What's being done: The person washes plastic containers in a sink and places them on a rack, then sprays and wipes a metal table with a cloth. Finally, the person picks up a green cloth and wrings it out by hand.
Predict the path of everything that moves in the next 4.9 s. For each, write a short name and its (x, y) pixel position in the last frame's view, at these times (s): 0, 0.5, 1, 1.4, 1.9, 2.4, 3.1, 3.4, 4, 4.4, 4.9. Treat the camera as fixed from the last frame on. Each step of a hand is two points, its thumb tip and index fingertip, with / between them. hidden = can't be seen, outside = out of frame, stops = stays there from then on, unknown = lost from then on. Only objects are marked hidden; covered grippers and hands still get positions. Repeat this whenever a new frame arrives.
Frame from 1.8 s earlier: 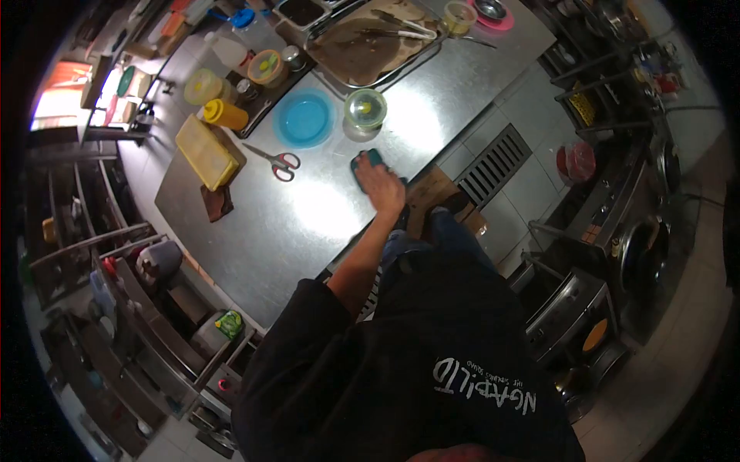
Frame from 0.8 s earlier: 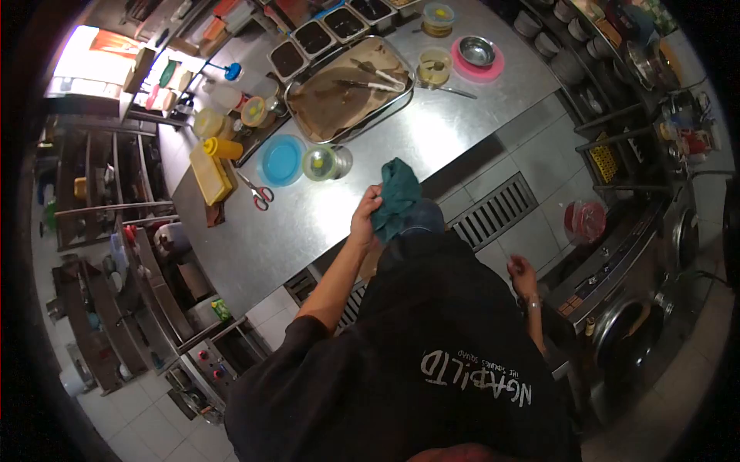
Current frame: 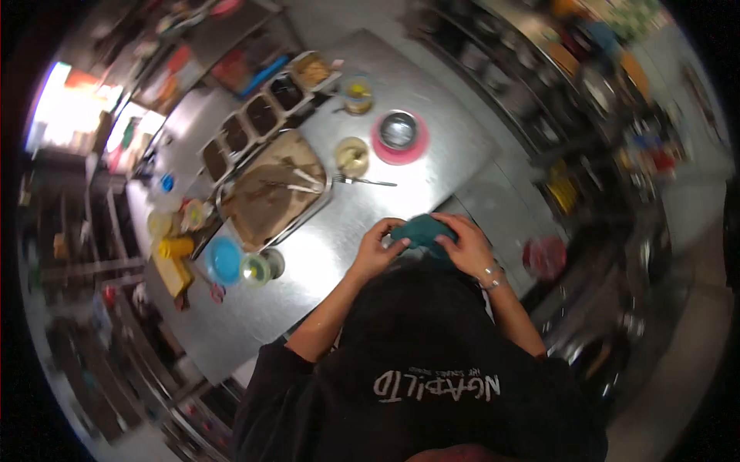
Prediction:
green cloth: (422, 233) (460, 222) (449, 288) (477, 323) (420, 327) (331, 260) (324, 251) (318, 258) (319, 258) (325, 257) (326, 257)
translucent white spray bottle: hidden hidden hidden (293, 293) (293, 293) (293, 293) (293, 293) (293, 310) (293, 351) (294, 385) (263, 361)
left hand: (410, 240)/(405, 224) (439, 258)/(432, 246) (426, 354)/(426, 321) (488, 355)/(477, 342) (428, 370)/(403, 375) (294, 313)/(282, 319) (356, 318)/(348, 320) (314, 290)/(297, 293) (335, 305)/(319, 301) (316, 379)/(301, 378) (257, 346)/(249, 341)
right hand: (440, 237)/(440, 212) (485, 207)/(476, 193) (467, 256)/(438, 244) (472, 322)/(457, 326) (432, 295)/(413, 295) (353, 226)/(334, 208) (317, 251)/(315, 228) (319, 256)/(313, 236) (320, 262)/(315, 239) (314, 263)/(311, 239) (309, 267)/(307, 242)

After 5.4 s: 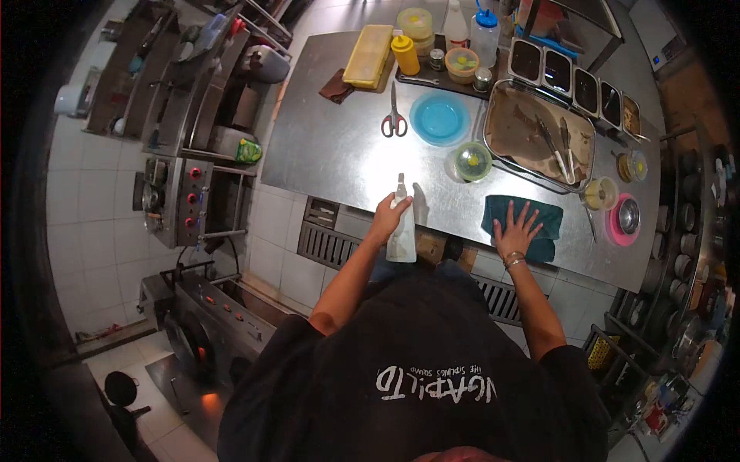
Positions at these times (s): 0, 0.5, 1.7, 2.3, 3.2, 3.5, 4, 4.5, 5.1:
green cloth: (523, 226) (493, 223) (333, 140) (422, 162) (515, 222) (423, 177) (429, 184) (416, 182) (428, 199)
translucent white spray bottle: (401, 225) (383, 206) (261, 208) (314, 230) (415, 224) (359, 214) (337, 211) (351, 224) (351, 233)
left hand: (410, 196)/(408, 195) (400, 176)/(397, 172) (268, 218)/(275, 209) (311, 229)/(318, 216) (440, 213)/(438, 206) (371, 234)/(377, 206) (346, 225)/(351, 204) (359, 235)/(361, 216) (356, 241)/(359, 222)
right hand: (499, 216)/(516, 199) (473, 212)/(501, 202) (316, 148)/(321, 128) (406, 163)/(416, 144) (501, 220)/(520, 208) (407, 186)/(417, 165) (421, 173)/(437, 156) (405, 186)/(412, 166) (414, 202)/(423, 183)

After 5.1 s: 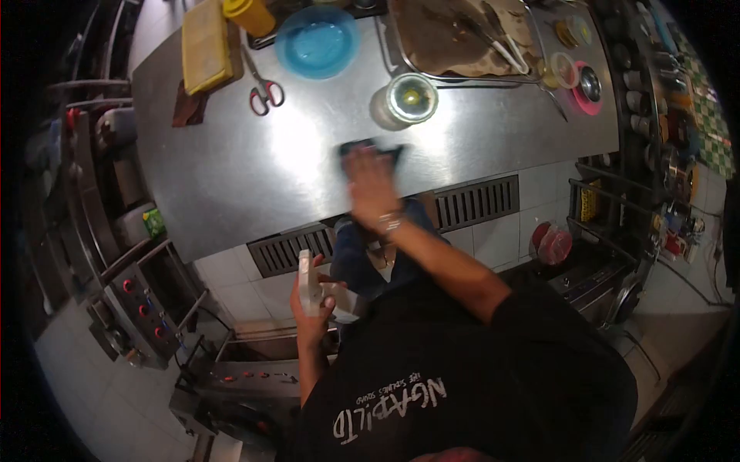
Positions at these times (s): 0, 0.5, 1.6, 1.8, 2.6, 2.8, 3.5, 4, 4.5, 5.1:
green cloth: (370, 167) (499, 135) (353, 126) (303, 167) (202, 228) (191, 171) (184, 228) (172, 166) (165, 134) (314, 149)
translucent white spray bottle: (325, 296) (369, 266) (281, 236) (259, 289) (214, 323) (216, 279) (204, 298) (196, 318) (206, 329) (209, 324)
left hand: (335, 293)/(315, 254) (381, 262)/(354, 225) (283, 210)/(269, 187) (267, 288)/(248, 263) (209, 318)/(208, 301) (206, 265)/(213, 257) (205, 295)/(200, 279) (187, 314)/(199, 298) (195, 329)/(205, 312) (202, 326)/(201, 295)
right hand: (356, 181)/(353, 153) (497, 114)/(507, 96) (328, 103)/(341, 74) (290, 178)/(287, 148) (211, 238)/(195, 228) (177, 167)/(166, 153) (191, 242)/(176, 234) (155, 159)/(145, 144) (146, 126)/(141, 110) (302, 130)/(314, 103)

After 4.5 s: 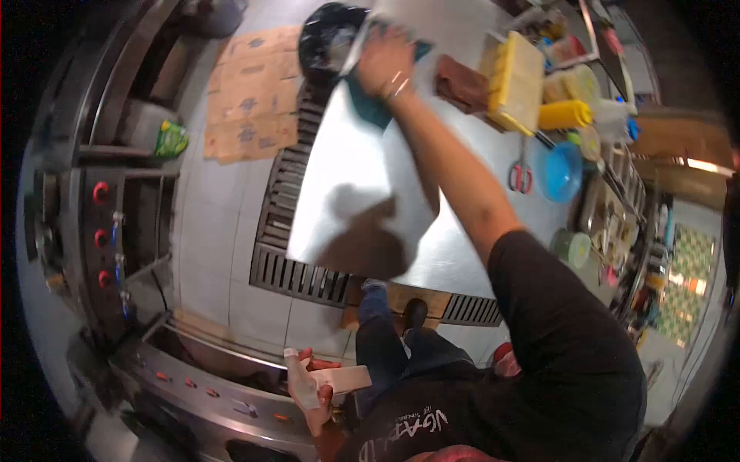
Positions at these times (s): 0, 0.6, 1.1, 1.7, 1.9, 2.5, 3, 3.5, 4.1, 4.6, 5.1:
green cloth: (377, 81) (510, 239) (522, 243) (539, 280) (510, 250) (518, 264) (497, 278) (564, 295) (418, 193) (370, 142) (489, 273)
translucent white spray bottle: (326, 380) (385, 382) (463, 325) (479, 314) (464, 348) (423, 398) (497, 391) (482, 404) (373, 370) (393, 339) hidden
left hand: (328, 382)/(301, 345) (400, 389)/(365, 335) (484, 307)/(471, 289) (499, 295)/(488, 282) (480, 349)/(468, 312) (443, 406)/(400, 359) (518, 398)/(479, 356) (495, 409)/(454, 384) (389, 370)/(354, 360) (401, 334)/(372, 325) (436, 269)/(422, 259)
right hand: (369, 47)/(380, 25) (512, 219)/(532, 208) (522, 225)/(539, 210) (526, 276)/(543, 263) (493, 251)/(509, 229) (515, 250)/(528, 232) (489, 286)/(496, 262) (565, 284)/(576, 277) (391, 181)/(389, 149) (322, 126)/(314, 111) (475, 281)/(477, 253)

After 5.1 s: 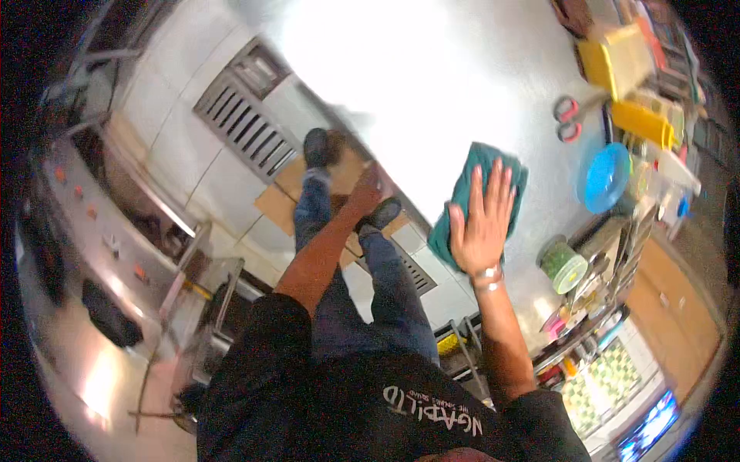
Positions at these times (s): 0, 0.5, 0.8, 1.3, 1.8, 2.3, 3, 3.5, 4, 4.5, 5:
green cloth: (479, 202) (506, 225) (509, 227) (511, 237) (505, 231) (500, 225) (507, 234) (509, 235) (510, 236) (455, 124) outside
left hand: (395, 183)/(386, 161) (406, 168)/(406, 150) (394, 172)/(396, 153) (306, 254)/(298, 234) (226, 271)/(218, 264) (215, 287)/(209, 272) (234, 264)/(230, 246) (231, 257)/(225, 232) (213, 258)/(203, 232) (187, 252)/(196, 237) (129, 194)/(140, 189)
right hand: (454, 202)/(479, 164) (474, 237)/(496, 207) (477, 237)/(498, 208) (488, 228)/(514, 202) unknown

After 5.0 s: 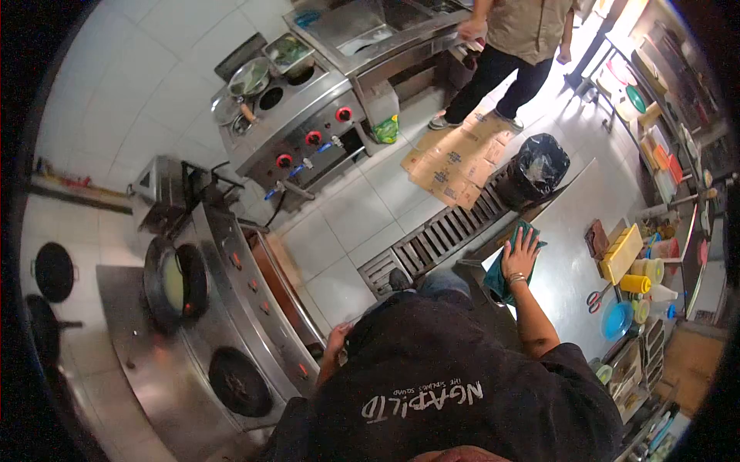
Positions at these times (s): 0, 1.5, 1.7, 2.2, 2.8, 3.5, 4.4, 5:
green cloth: (511, 263) hidden hidden hidden (618, 147) hidden (584, 70) (594, 73)
dark blue cloth: hidden hidden hidden hidden (676, 101) (676, 115) (642, 105) (609, 45)
left hand: (348, 322)/(351, 320) (468, 76)/(461, 79) (484, 60)/(481, 60) (519, 39)/(516, 41) (613, 68)/(615, 69) (670, 127)/(672, 125) (642, 123)/(644, 127) (600, 65)/(602, 80)
right hand: (509, 240)/(523, 225) (551, 178)/(549, 173) (549, 171)/(548, 166) (561, 145)/(561, 143) (622, 151)/(623, 155) (553, 67)/(547, 69) (583, 68)/(581, 73) (591, 76)/(590, 83)

